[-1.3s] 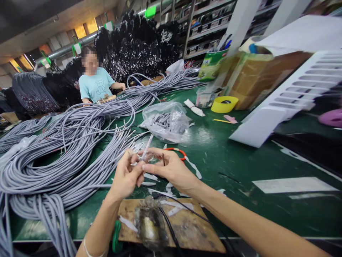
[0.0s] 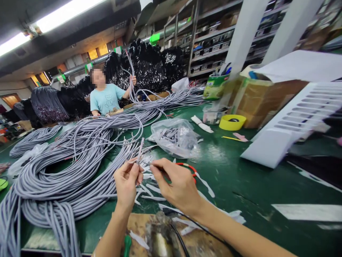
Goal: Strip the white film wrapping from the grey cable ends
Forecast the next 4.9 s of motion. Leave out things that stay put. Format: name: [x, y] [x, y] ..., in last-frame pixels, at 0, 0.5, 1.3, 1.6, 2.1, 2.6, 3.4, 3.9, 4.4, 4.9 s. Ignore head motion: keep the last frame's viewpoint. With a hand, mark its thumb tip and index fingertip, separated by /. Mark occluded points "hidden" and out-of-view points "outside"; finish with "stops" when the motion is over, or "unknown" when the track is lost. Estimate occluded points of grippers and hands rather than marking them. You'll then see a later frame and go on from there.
grey cable with film-wrapped end: [137, 163] [149, 166] [150, 167] [148, 171] [141, 164] [143, 170] [136, 171] [140, 163] [145, 168] [147, 168]
thin black sleeve tube: hidden hidden hidden hidden hidden [163, 185] [169, 167] [185, 150] hidden hidden
left hand: [140, 163]/[140, 160] [141, 172]/[147, 170] [143, 173]/[149, 172] [146, 174]/[148, 171] [147, 165]/[146, 160] [142, 165]/[146, 169] [127, 154]/[129, 153] [145, 163]/[142, 162] [146, 169]/[147, 166] [144, 171]/[149, 167]
right hand: [154, 165]/[151, 168] [162, 169]/[158, 168] [161, 167]/[158, 169] [155, 169]/[155, 174] [156, 189]/[161, 195] [151, 171]/[145, 173] [159, 156]/[154, 159] [177, 141]/[172, 144] [163, 160]/[162, 165] [163, 166]/[159, 170]

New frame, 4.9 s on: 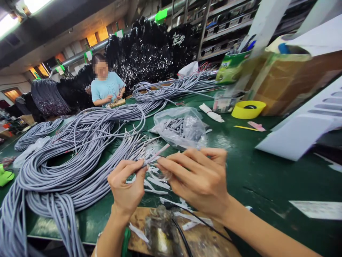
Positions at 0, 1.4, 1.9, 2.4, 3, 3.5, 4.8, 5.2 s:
grey cable with film-wrapped end: [146, 163] [143, 162] [140, 161] [136, 175] [134, 167] [153, 168] [144, 165] [147, 167]
left hand: [143, 166]/[148, 162] [143, 161]/[145, 162] [139, 160]/[138, 165] [121, 154]/[122, 163] [138, 161]/[144, 168] [156, 167]/[164, 170] [143, 165]/[150, 163] [144, 165]/[151, 167]
right hand: [163, 161]/[159, 165] [146, 164]/[149, 164] [160, 165]/[156, 159] [151, 172]/[147, 177] [150, 158]/[148, 160] [162, 157]/[161, 161] [163, 156]/[161, 164] [154, 166]/[154, 178]

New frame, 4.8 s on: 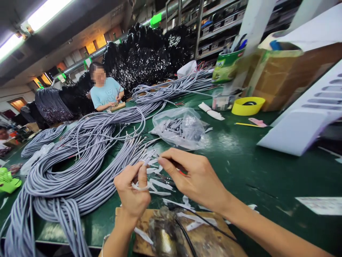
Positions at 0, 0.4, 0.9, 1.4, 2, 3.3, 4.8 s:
grey cable with film-wrapped end: [143, 167] [146, 168] [151, 168] [153, 167] [164, 174] [148, 162] [138, 164]
thin black sleeve tube: hidden hidden hidden hidden hidden [176, 161] [154, 156]
left hand: [143, 167]/[150, 165] [144, 167]/[151, 168] [152, 170]/[155, 167] [155, 170]/[159, 168] [163, 178]/[172, 179] [151, 161]/[155, 165] [142, 171]/[142, 178]
right hand: [160, 157]/[159, 165] [153, 167]/[153, 179] [157, 158]/[164, 174] [162, 159]/[166, 168] [174, 155]/[178, 168] [157, 157]/[155, 150] [163, 159]/[155, 161]

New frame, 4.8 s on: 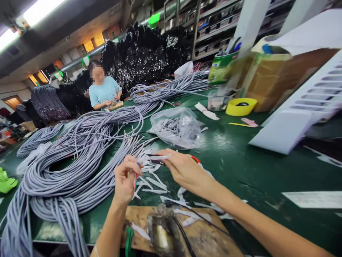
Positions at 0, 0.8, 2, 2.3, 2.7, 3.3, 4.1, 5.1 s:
grey cable with film-wrapped end: [137, 162] [147, 169] [144, 167] [142, 175] [143, 174] [143, 162] [131, 167] [136, 167]
red-handled scissors: [193, 158] [193, 158] [193, 158] [193, 158] [193, 158] [182, 165] [160, 171] [162, 178]
black thread snips: hidden hidden [170, 167] [169, 163] [168, 158] [163, 188] stops
thin black sleeve tube: [152, 155] [152, 167] [151, 164] [141, 154] [145, 157] [148, 149] [136, 153] hidden
left hand: [141, 169]/[141, 176] [150, 174]/[156, 188] [148, 161]/[148, 167] [145, 160]/[147, 164] [149, 163]/[144, 165] [147, 162]/[141, 157] [131, 169]/[139, 173] [138, 167]/[142, 166]
right hand: [161, 158]/[153, 160] [156, 165]/[153, 172] [155, 162]/[164, 175] [151, 161]/[165, 173] [151, 157]/[164, 169] [184, 162]/[179, 163] [149, 166]/[154, 163] [152, 171]/[160, 174]

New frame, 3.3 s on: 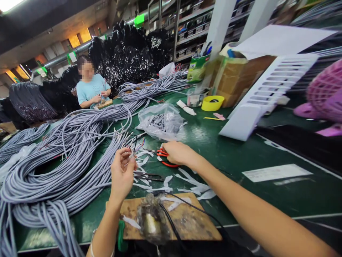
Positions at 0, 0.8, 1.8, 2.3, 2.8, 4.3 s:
grey cable with film-wrapped end: [131, 156] [120, 162] [124, 162] [124, 157] [125, 159] hidden
red-handled scissors: [166, 156] [146, 163] [148, 169] [152, 168] [165, 164] [187, 179]
thin black sleeve tube: [135, 143] [124, 148] hidden hidden hidden hidden
left hand: [135, 156]/[129, 152] [119, 164]/[128, 167] [126, 161]/[130, 161] [128, 158]/[130, 156] [127, 161]/[127, 159] [105, 186]/[105, 185]
right hand: [168, 154]/[163, 155] [137, 159]/[141, 157] [139, 164]/[147, 166] [138, 162]/[149, 165] [143, 142]/[160, 154] [164, 161]/[164, 164]

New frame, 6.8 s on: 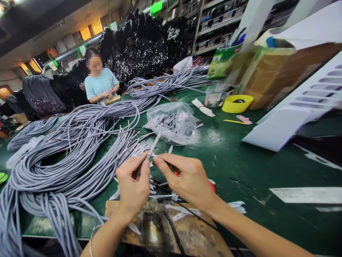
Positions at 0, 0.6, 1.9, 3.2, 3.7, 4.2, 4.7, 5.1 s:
grey cable with film-wrapped end: [147, 158] [141, 159] [145, 155] [150, 155] [149, 157] [145, 158] [116, 151] [138, 154]
left hand: [148, 160]/[153, 154] [144, 158]/[148, 156] [145, 155]/[151, 156] [145, 157]/[153, 161] [146, 159]/[151, 159] [144, 159]/[151, 161] [124, 147]/[127, 155] [141, 153]/[141, 165]
right hand: [155, 158]/[152, 166] [156, 158]/[154, 165] [154, 157]/[155, 165] [155, 157]/[154, 162] [153, 158]/[153, 169] [150, 164]/[148, 169] [147, 182]/[146, 191] [147, 157]/[146, 164]

